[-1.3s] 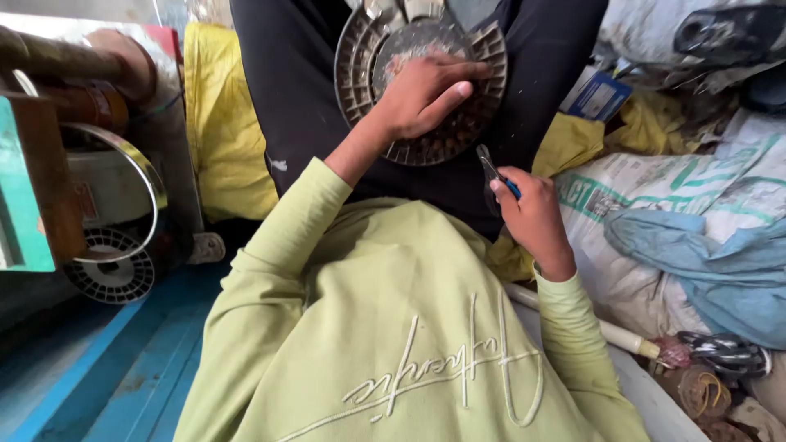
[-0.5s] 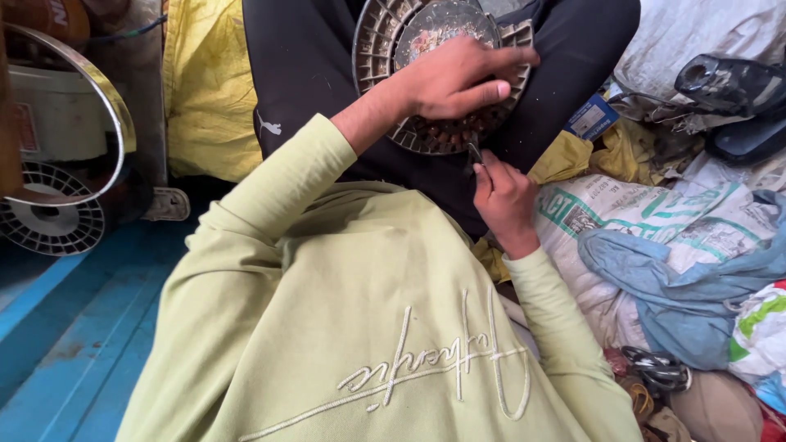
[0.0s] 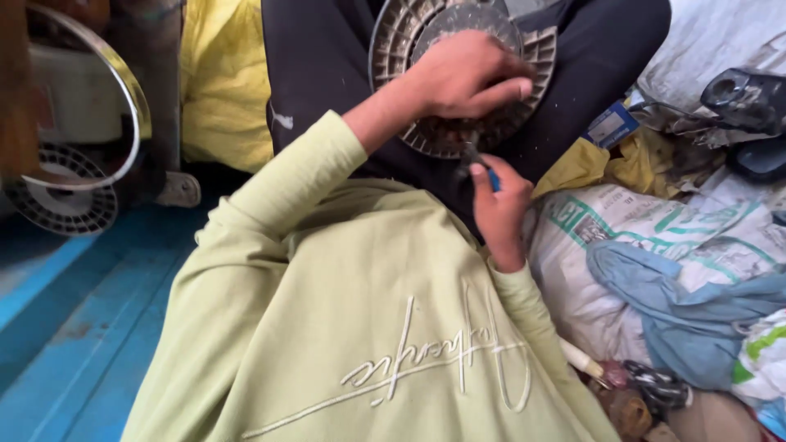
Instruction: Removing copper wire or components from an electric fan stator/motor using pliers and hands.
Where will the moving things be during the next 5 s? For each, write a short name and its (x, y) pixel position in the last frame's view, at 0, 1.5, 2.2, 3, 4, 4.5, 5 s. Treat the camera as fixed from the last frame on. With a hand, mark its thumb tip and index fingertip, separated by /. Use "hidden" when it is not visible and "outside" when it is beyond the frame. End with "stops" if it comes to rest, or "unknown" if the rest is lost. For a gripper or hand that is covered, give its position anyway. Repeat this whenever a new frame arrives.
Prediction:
blue-handled pliers: (476, 166) (492, 160) (491, 157) (491, 157) (491, 160) (476, 169) (478, 172)
fan stator on round ribbed housing: (462, 71) (461, 76) (460, 78) (460, 78) (464, 87) (458, 98) (465, 93)
left hand: (521, 105)/(524, 94) (523, 97)/(521, 81) (470, 124)/(547, 76) (475, 112)/(539, 80) (505, 104)/(532, 91) (490, 118)/(520, 103) unknown
right hand: (471, 166)/(479, 158) (472, 178)/(487, 153) (471, 171)/(489, 154) (469, 172)/(484, 157) (467, 191)/(463, 169) (447, 179)/(461, 183) (454, 169)/(478, 190)

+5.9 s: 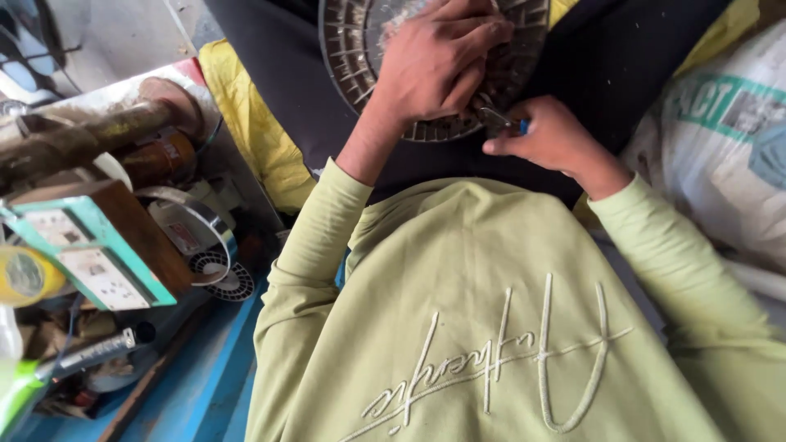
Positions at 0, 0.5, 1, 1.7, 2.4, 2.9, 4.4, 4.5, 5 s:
blue-handled pliers: (504, 120) (495, 127) (500, 126) (496, 115) (479, 118) (508, 122) (515, 121) (508, 111) (506, 119)
fan stator on round ribbed housing: (434, 47) (440, 49) (436, 43) (431, 48) (437, 52) (438, 57) (428, 74) (428, 71) (421, 67)
left hand: (476, 71)/(503, 23) (474, 73)/(511, 29) (479, 61)/(505, 19) (478, 62)/(504, 17) (478, 51)/(497, 16) (471, 51)/(493, 18) (470, 55)/(465, 51) (471, 53)/(464, 51) (452, 40)/(445, 44)
right hand: (490, 141)/(510, 129) (461, 152)/(486, 154) (483, 135)/(514, 146) (483, 126)/(485, 141) (498, 130)/(504, 136) (503, 131)/(498, 121) (520, 131)/(505, 107) (506, 124)/(497, 102) (507, 126)/(500, 101)

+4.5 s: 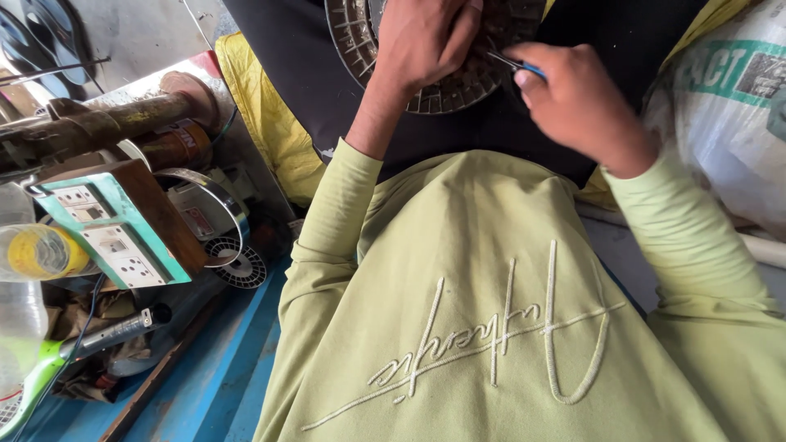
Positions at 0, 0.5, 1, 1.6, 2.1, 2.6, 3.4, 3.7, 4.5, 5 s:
blue-handled pliers: (517, 66) (516, 77) (502, 80) (486, 64) (479, 70) (510, 71) (498, 88) (497, 90) (502, 77) (511, 68)
fan stator on round ribbed housing: (434, 29) (427, 25) (405, 18) (407, 19) (408, 15) (400, 16) (422, 5) (427, 1) (434, 15) outside
left hand: (477, 6)/(469, 6) outside outside outside outside outside outside outside outside outside
right hand: (515, 79)/(506, 58) (517, 84)/(510, 60) (507, 86)/(495, 63) (497, 86)/(491, 68) (488, 86)/(482, 71) (498, 73)/(518, 43) (475, 123)/(484, 106) (466, 113)/(492, 108) (507, 91)/(524, 96) (499, 84)/(517, 91)

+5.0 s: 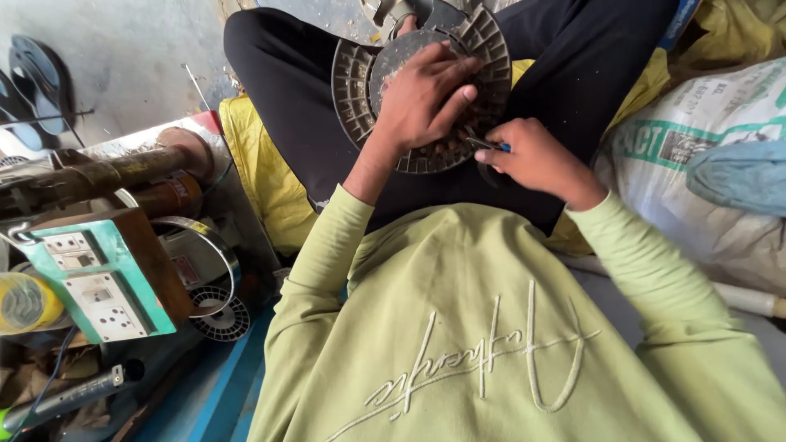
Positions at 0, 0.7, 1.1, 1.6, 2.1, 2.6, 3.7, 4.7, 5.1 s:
blue-handled pliers: (488, 146) (484, 150) (481, 156) (478, 160) (487, 155) (490, 157) (477, 139) (476, 158) (483, 143)
left hand: (472, 88)/(476, 54) (472, 87)/(477, 56) (473, 89)/(481, 62) (476, 88)/(484, 62) (475, 83)/(478, 61) (478, 87)/(474, 59) (473, 88)/(474, 44) (460, 83)/(468, 58) (459, 78)/(454, 44)
right hand: (478, 159)/(493, 165) (470, 167)/(479, 146) (468, 187)/(471, 177) (452, 166)/(477, 169) (482, 163)/(500, 168) (490, 161)/(500, 178) (471, 144)/(489, 149) (456, 164)/(480, 173) (484, 154)/(477, 160)

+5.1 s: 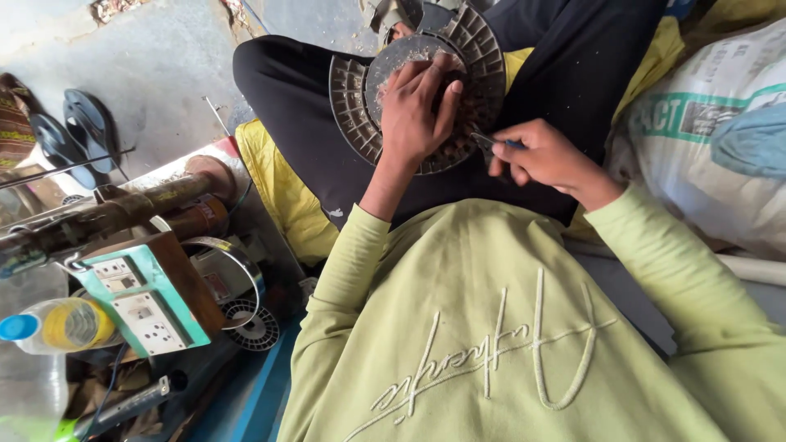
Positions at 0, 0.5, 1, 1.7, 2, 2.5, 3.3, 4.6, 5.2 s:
blue-handled pliers: (491, 142) (475, 141) (492, 155) (489, 154) (480, 141) (477, 142) (487, 141) (484, 145) (486, 149)
fan stator on round ribbed housing: (418, 93) (416, 94) (417, 92) (409, 105) (404, 102) (403, 99) (406, 103) (419, 84) (429, 86)
left hand: (456, 82)/(447, 50) (446, 79)/(436, 52) (443, 74)/(433, 47) (450, 94)/(462, 44) (460, 100)/(465, 58) (460, 100)/(461, 72) (453, 97)/(461, 73) (411, 80)/(401, 23) (414, 85)/(405, 25)
right hand: (493, 152)/(488, 159) (487, 163)/(484, 132) (499, 167)/(488, 146) (495, 160)/(483, 145) (492, 157)/(480, 140) (482, 146)/(480, 137) (479, 161)/(478, 142) (479, 184)/(474, 165) (459, 161)/(499, 169)

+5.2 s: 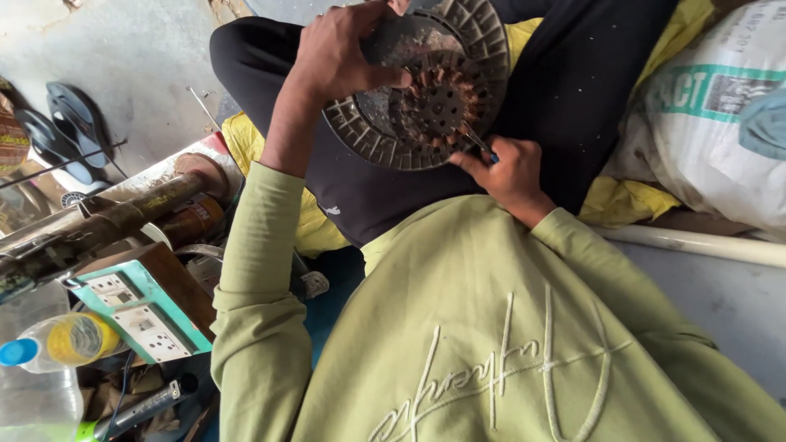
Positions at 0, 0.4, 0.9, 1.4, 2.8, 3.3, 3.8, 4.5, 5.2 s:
blue-handled pliers: (480, 146) (478, 133) (474, 135) (474, 139) (503, 118) (474, 122) (488, 124) (484, 120) (484, 112)
left hand: (401, 81)/(389, 15) (399, 73)/(385, 12) (393, 71)/(378, 18) (395, 70)/(377, 20) (399, 87)/(378, 15) (394, 97)/(369, 25) unknown
right hand: (451, 160)/(494, 166) (476, 144)/(500, 150) (465, 139)/(485, 131) (468, 151)/(465, 144) (497, 123)/(503, 122) (470, 132)/(482, 125) (467, 122)/(499, 120) (460, 133)/(505, 136) (477, 125)/(493, 131)

